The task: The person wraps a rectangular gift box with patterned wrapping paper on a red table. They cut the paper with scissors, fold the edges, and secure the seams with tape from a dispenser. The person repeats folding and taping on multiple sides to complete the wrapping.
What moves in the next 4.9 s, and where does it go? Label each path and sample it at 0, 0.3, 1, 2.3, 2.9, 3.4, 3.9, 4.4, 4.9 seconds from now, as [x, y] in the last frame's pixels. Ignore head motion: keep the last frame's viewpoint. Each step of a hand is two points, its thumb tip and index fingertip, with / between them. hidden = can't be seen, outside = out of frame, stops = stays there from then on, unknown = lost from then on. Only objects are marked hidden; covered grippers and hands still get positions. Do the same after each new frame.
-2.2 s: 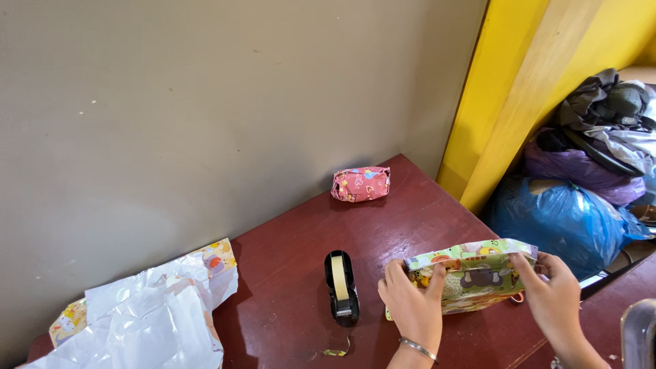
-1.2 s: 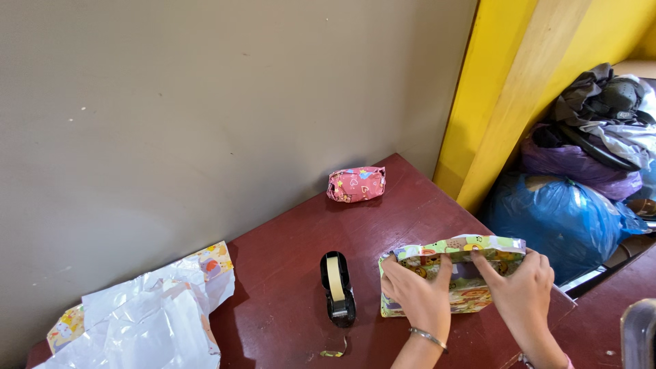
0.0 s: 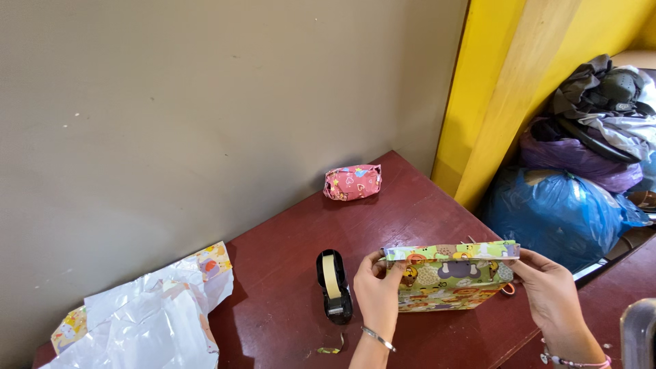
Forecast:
gift box in green animal-print paper: [451, 281] [451, 282] [453, 281] [458, 281] [451, 283] [442, 269] [424, 247] [430, 283] [415, 261]
long strip of green wrapping paper: [451, 252] [455, 255] [456, 258] [466, 259] [462, 255] [455, 245] [458, 215] [467, 256] [419, 274]
left hand: [401, 260]/[389, 254] [401, 263]/[397, 255] [406, 271]/[398, 267] [415, 265]/[408, 253] [397, 274]/[400, 247] [412, 264]/[390, 229] [401, 218]/[371, 184] [379, 235]/[360, 228] [425, 279]/[425, 272]
right hand: [510, 256]/[506, 251] [513, 257]/[508, 253] [516, 258]/[507, 254] [524, 268]/[515, 263] [531, 256]/[527, 250] [515, 230]/[516, 218] [523, 215]/[526, 203] [489, 246]/[482, 222] [445, 266]/[431, 246]

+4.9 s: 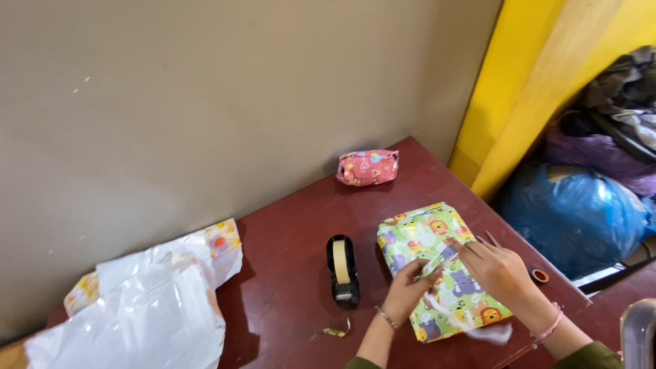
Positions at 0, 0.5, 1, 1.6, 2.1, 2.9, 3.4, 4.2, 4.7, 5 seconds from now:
long strip of green wrapping paper: [436, 266] [405, 264] [387, 272] [402, 251] [390, 263] stops
black tape dispenser: [342, 271] [342, 271] [338, 254] [340, 250] [335, 252] [336, 252] [335, 252] [335, 246] stops
left hand: [440, 272]/[440, 265] [360, 297]/[350, 297] [339, 274]/[343, 287] [336, 271]/[333, 273] [337, 263]/[330, 267] [328, 271]/[322, 277] [326, 268]/[328, 274] [328, 258]/[328, 260] [320, 260]/[324, 266] [323, 260]/[320, 268]
right hand: [463, 260]/[450, 238] [441, 247]/[432, 235] [402, 264]/[397, 248] [383, 273]/[380, 257] [354, 254]/[323, 223] [363, 255]/[336, 226] [363, 253]/[337, 224] [362, 255]/[341, 222] stops

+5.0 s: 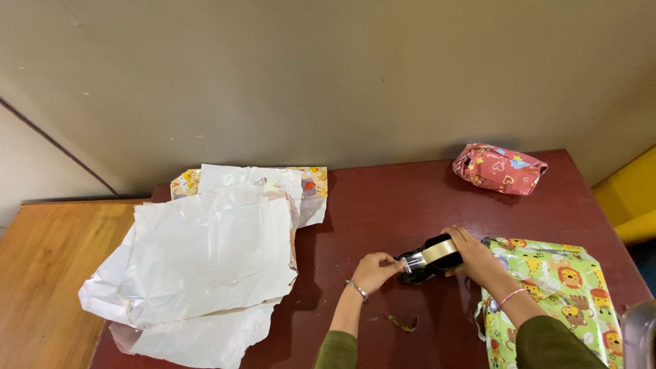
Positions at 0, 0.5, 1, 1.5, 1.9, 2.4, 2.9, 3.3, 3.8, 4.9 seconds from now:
long strip of green wrapping paper: [484, 306] [484, 306] [484, 306] [484, 306] [484, 306] [484, 306] [484, 306] [506, 302] [535, 351] outside
piece of clear tape: [411, 262] [404, 265] [402, 266] [402, 268] [389, 276] [402, 290] [419, 302] [450, 304] [554, 311] [517, 329]
left hand: [405, 263]/[396, 268] [400, 265]/[395, 272] [398, 264]/[401, 273] [396, 266]/[397, 275] [379, 276]/[381, 279] [395, 296]/[400, 291] [421, 322]/[423, 307] [449, 325]/[452, 309] outside/[552, 313] [510, 339]/[513, 334]
right hand: [449, 275]/[442, 231] [448, 274]/[443, 229] [448, 274]/[443, 228] [447, 274]/[441, 229] [447, 276]/[442, 230] [481, 284]/[490, 252] [528, 318]/[555, 282] [556, 313]/[562, 300] [555, 360]/[545, 338] outside

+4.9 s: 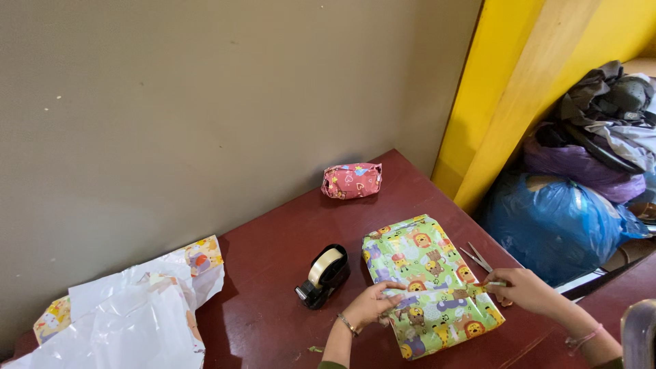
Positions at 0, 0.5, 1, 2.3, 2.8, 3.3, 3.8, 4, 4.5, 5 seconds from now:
long strip of green wrapping paper: [443, 294] [429, 288] [410, 291] [401, 284] [446, 281] [454, 288] [454, 293] [451, 286] [453, 280] [444, 283]
piece of clear tape: [404, 286] [379, 273] [356, 272] [341, 281] [390, 264] [403, 254] [451, 212] [420, 200] [423, 220] [431, 204]
left hand: [401, 297]/[405, 291] [383, 294]/[376, 277] [370, 291]/[356, 276] [377, 285]/[338, 284] [416, 281]/[389, 264] [433, 283]/[394, 255] [435, 287]/[378, 249] [440, 283]/[379, 246] [445, 278]/[389, 239] [435, 271]/[405, 251]
right hand: [487, 287]/[484, 284] [470, 286]/[465, 268] [448, 300]/[433, 287] [428, 297]/[407, 284] [409, 265]/[391, 244] [420, 255]/[415, 251] [459, 226]/[454, 207] [437, 265]/[429, 204] [443, 269]/[427, 217] [448, 261]/[443, 208]

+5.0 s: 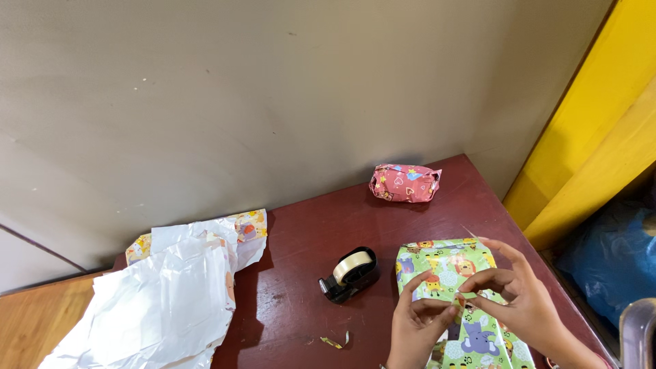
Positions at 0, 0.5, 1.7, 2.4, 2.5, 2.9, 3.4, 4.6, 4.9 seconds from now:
long strip of green wrapping paper: [454, 326] [448, 328] [451, 331] [453, 329] [453, 329] [450, 323] [462, 305] [452, 308] [451, 316]
piece of clear tape: [470, 233] [466, 236] [452, 256] [456, 258] [455, 257] [473, 245] [512, 229] [513, 272] [514, 273]
left hand: [453, 308]/[429, 275] [448, 306]/[426, 275] [453, 320]/[441, 279] [458, 320]/[439, 277] [457, 320]/[438, 277] [447, 306]/[454, 304] [443, 341]/[444, 340] [404, 316]/[399, 320] [399, 320]/[399, 322]
right hand: [472, 302]/[484, 241] [475, 298]/[481, 245] [460, 314]/[458, 256] [465, 311]/[463, 259] [466, 312]/[463, 259] [474, 299]/[482, 249] [510, 272]/[524, 233] [497, 292]/[519, 275] [499, 292]/[522, 277]

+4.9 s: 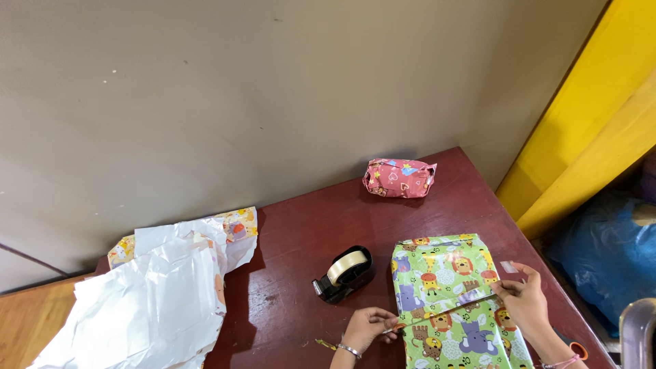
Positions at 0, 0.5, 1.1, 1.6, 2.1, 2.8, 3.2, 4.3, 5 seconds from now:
long strip of green wrapping paper: [446, 312] [446, 307] [451, 306] [448, 306] [448, 306] [453, 300] [479, 301] [522, 314] [518, 322]
piece of clear tape: [508, 266] [512, 267] [516, 272] [514, 265] [519, 266] [524, 265] [530, 263] [572, 271] [570, 274]
left hand: [395, 317]/[394, 319] [390, 324]/[390, 325] [393, 319]/[394, 321] [393, 321]/[393, 323] [392, 322]/[390, 324] [389, 316]/[381, 311] [447, 300]/[441, 282] [538, 322]/[536, 317] [544, 326]/[538, 319]
right hand: [493, 286]/[516, 270] [499, 286]/[518, 271] [513, 287]/[524, 274] [492, 294]/[520, 271] [501, 288]/[525, 270] [514, 286]/[534, 268] [518, 292]/[539, 269] [557, 317]/[588, 279] [567, 330]/[586, 287]

